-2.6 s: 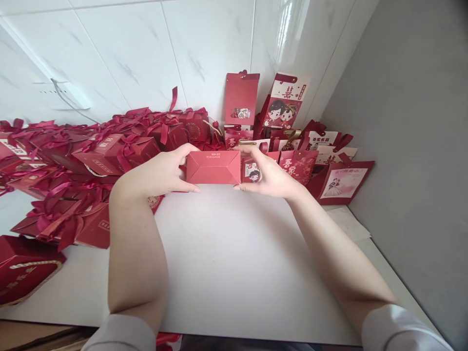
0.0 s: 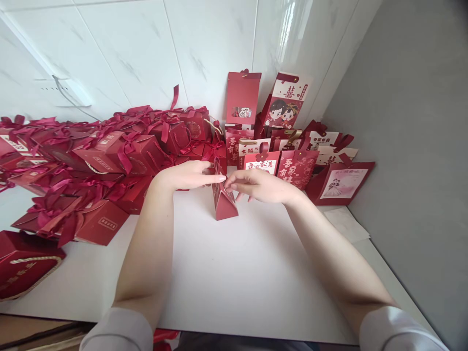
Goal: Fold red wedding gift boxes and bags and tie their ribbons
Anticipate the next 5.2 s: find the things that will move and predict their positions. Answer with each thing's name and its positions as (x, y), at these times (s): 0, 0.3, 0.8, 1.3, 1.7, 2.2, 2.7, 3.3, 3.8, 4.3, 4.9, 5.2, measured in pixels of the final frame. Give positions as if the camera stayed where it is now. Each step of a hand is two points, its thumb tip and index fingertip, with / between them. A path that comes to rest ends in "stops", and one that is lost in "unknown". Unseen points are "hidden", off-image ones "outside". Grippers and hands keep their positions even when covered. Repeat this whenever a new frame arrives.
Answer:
left hand: (224, 179)/(216, 180) (217, 177)/(210, 184) (217, 190)/(212, 189) (233, 192)/(232, 185) (224, 184)/(225, 180) (216, 181)/(220, 180) stops
right hand: (232, 187)/(228, 191) (237, 173)/(236, 180) (238, 175)/(225, 170) (234, 170)/(220, 162) (245, 157)/(237, 151) (241, 174)/(241, 177) (253, 185)/(251, 179) (250, 182)/(251, 179) (252, 177)/(251, 186) (253, 180)/(250, 185) (252, 184)/(251, 188) (252, 186)/(252, 189)

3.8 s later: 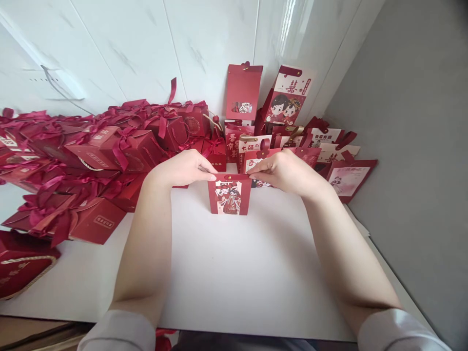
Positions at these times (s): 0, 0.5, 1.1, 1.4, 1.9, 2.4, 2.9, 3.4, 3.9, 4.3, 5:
red gift box with traditional bride and groom illustration: (229, 195) (229, 195) (230, 196) (230, 196) (230, 196) (233, 198) (232, 197) (216, 194) (217, 195) (218, 194) (226, 180)
left hand: (216, 180)/(218, 179) (217, 179)/(218, 177) (218, 180)/(218, 179) (217, 181)/(218, 179) (218, 181)/(220, 180) (234, 181)/(233, 181) (234, 179)/(236, 183) (222, 178)/(222, 180) (227, 177)/(225, 182) (229, 177)/(230, 181) (218, 152)/(218, 157)
right hand: (253, 175)/(252, 184) (254, 178)/(251, 182) (253, 182)/(252, 185) (253, 184)/(253, 187) (252, 181)/(250, 185) (247, 183)/(252, 184) (255, 178)/(240, 173) (242, 178)/(227, 173) (242, 177)/(230, 173) (238, 176)/(235, 179) (246, 147)/(251, 154)

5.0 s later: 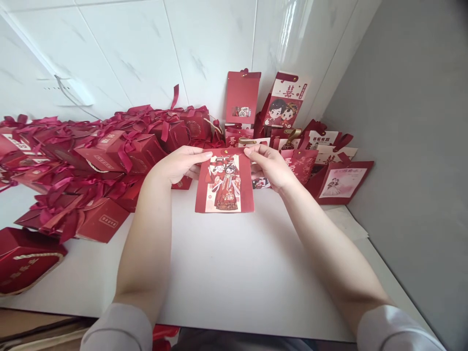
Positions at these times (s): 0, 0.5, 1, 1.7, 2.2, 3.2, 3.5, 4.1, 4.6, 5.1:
red gift box with traditional bride and groom illustration: (224, 181) (226, 178) (216, 188) (220, 190) (221, 190) (221, 187) (220, 185) (213, 185) (214, 181) (220, 182)
left hand: (216, 154)/(217, 159) (209, 150)/(204, 156) (208, 184)/(210, 185) (212, 190)/(215, 187) (213, 207)/(219, 199) (212, 210)/(218, 198) (210, 196)/(211, 191) (205, 190)/(213, 179) (217, 197)/(202, 174) (223, 201)/(208, 176)
right hand: (243, 149)/(249, 157) (235, 159)/(235, 170) unknown

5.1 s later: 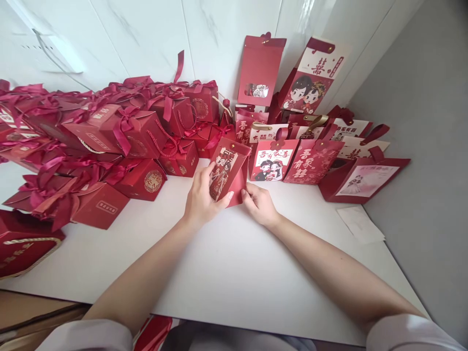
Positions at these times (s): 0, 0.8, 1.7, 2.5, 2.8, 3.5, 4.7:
red gift box with traditional bride and groom illustration: (229, 171) (219, 169) (224, 178) (226, 185) (228, 182) (227, 166) (232, 173)
left hand: (231, 192)/(215, 163) (204, 175)/(217, 165) (209, 168)/(225, 176) (210, 169)/(229, 182) (207, 166)/(227, 179) (218, 182)/(224, 173) (215, 178)/(223, 177)
right hand: (242, 191)/(250, 201) (249, 181)/(247, 187) (240, 189)/(234, 177) (230, 198)/(231, 187) (232, 194)/(232, 190) (245, 185)/(238, 173) (249, 181)/(238, 175)

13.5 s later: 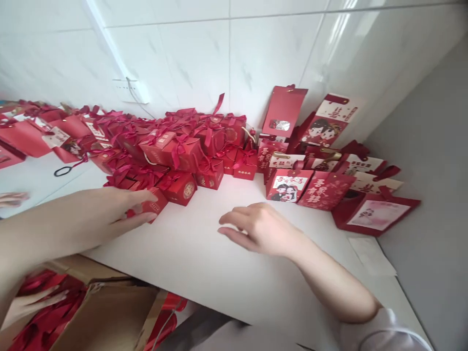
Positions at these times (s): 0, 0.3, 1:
red gift box with cartoon couple on white panel: (287, 186) (292, 184) (267, 198)
right hand: (223, 230)/(225, 226) (304, 172)/(300, 167) (279, 176)/(270, 166)

